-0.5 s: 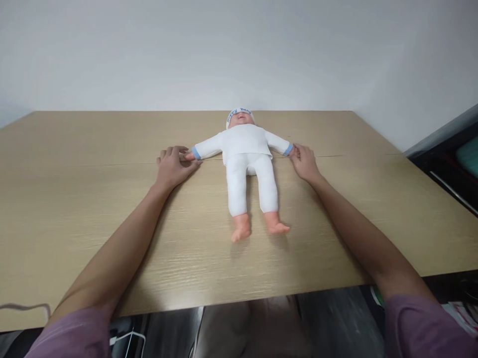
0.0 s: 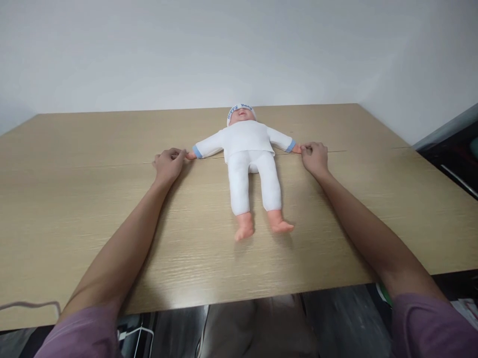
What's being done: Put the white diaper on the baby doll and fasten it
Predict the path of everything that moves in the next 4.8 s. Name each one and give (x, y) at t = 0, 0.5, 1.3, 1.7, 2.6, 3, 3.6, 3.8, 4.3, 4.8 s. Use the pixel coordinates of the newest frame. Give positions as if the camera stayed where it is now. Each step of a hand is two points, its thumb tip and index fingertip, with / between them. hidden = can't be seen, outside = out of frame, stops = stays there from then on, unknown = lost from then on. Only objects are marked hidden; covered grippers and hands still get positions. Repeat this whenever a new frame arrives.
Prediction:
white diaper: hidden hidden (278, 310) (278, 310) (282, 311) outside (289, 340) (286, 345) (280, 336) (265, 285)

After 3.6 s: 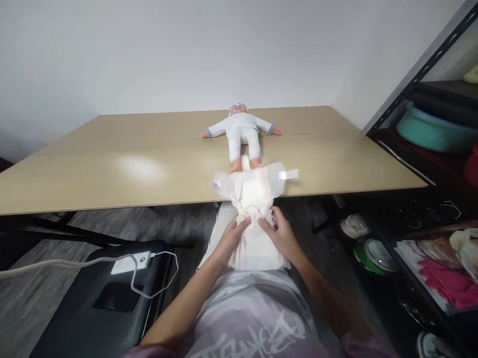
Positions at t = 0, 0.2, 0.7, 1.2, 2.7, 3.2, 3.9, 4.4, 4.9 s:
baby doll in white outfit: (242, 127) (242, 127) (242, 127) (242, 127) (237, 107) (235, 114) (236, 124) (235, 122) (237, 132)
white diaper: (255, 214) (254, 219) (252, 216) (246, 199) hidden (241, 152) (238, 147) stops
left hand: (254, 217)/(255, 211) (254, 218)/(256, 214) (254, 222)/(253, 213) (225, 168)/(230, 157) (244, 98)/(243, 97) (250, 120)/(248, 117) (222, 161)/(228, 151) (218, 163)/(228, 153) (217, 158)/(230, 152)
right hand: (259, 219)/(263, 212) (267, 220)/(273, 208) (243, 200)/(242, 185) (241, 194)/(235, 178) unknown

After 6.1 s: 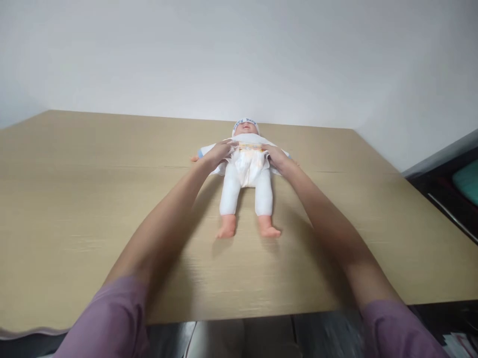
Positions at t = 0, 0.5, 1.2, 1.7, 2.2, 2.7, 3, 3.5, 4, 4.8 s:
white diaper: (247, 164) (247, 192) (248, 199) (247, 200) (246, 201) (250, 196) (245, 194) (243, 201) (244, 200) (248, 192)
left hand: (239, 146)/(239, 147) (237, 169)/(233, 173) (276, 190)/(270, 182) (273, 195)/(271, 177) (268, 195)/(269, 175) (241, 175)/(245, 167) (210, 188)/(209, 184) (211, 187)/(196, 196) (237, 164)/(229, 180) (232, 210)/(232, 215)
right hand: (258, 141)/(256, 149) (259, 169)/(260, 174) (279, 195)/(287, 195) (284, 190)/(290, 200) (259, 172)/(265, 183) (268, 194)/(257, 177) (269, 192)/(255, 177) (225, 187)/(228, 183) (229, 178)/(227, 164) (240, 218)/(242, 216)

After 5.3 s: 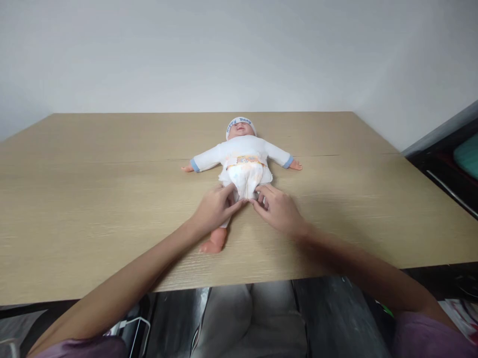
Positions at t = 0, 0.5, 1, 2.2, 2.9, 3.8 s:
baby doll in white outfit: (244, 164) (244, 164) (244, 164) (244, 164) (244, 164) (245, 174)
left hand: (247, 200)/(232, 204) (240, 198)/(238, 199) (240, 196)/(230, 192) (241, 188)/(239, 190) (238, 190)/(237, 191) (217, 162)/(214, 152)
right hand: (253, 200)/(255, 200) (251, 209)/(249, 198) (254, 201)/(260, 193) (256, 192)/(261, 198) (258, 195)/(260, 197) (269, 159)/(270, 149)

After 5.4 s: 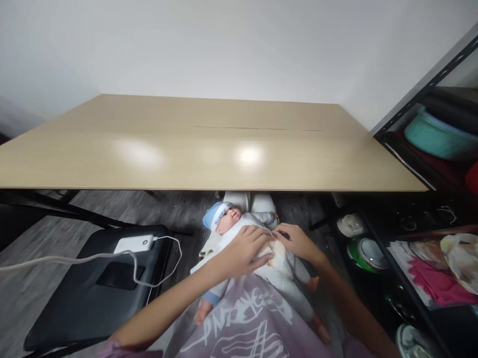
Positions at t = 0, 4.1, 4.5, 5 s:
baby doll in white outfit: (258, 254) (245, 262) (245, 264) (254, 280)
white diaper: (276, 257) (269, 226) (264, 204) (264, 204)
left hand: (270, 259)/(273, 245) (277, 279)/(280, 263) (279, 279)/(285, 263) (203, 279)/(185, 263)
right hand: (274, 232)/(274, 240) (280, 200)/(278, 203) (259, 222)/(254, 208) (250, 235)/(243, 219)

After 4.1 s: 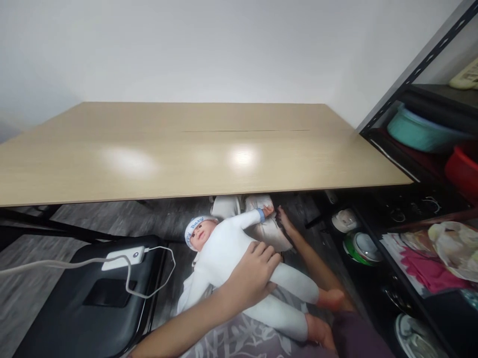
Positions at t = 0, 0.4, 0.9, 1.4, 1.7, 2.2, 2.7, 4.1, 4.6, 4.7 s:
baby doll in white outfit: (240, 268) (241, 271) (250, 287) (259, 214) (250, 209) (246, 195) (241, 160) (235, 121) stops
white diaper: (265, 229) (258, 207) (258, 207) (258, 207) (258, 207) (258, 207) (258, 207) (258, 207) (258, 216) (259, 224)
left hand: (275, 283)/(277, 266) (276, 283)/(281, 266) (198, 290)/(177, 275) (220, 207)/(214, 195) (217, 188)/(213, 178) (212, 177)/(203, 174) (215, 147)/(205, 148) (210, 126)/(202, 118) (255, 220)/(254, 224) (256, 223)/(251, 222)
right hand: (274, 201)/(272, 204) (253, 226)/(247, 212) (243, 240)/(235, 225) (280, 182)/(282, 178) (279, 181)/(278, 177) (276, 173)/(279, 170) (265, 148)/(268, 146) (262, 122)/(266, 112) (274, 218)/(271, 214) (276, 211)/(275, 212)

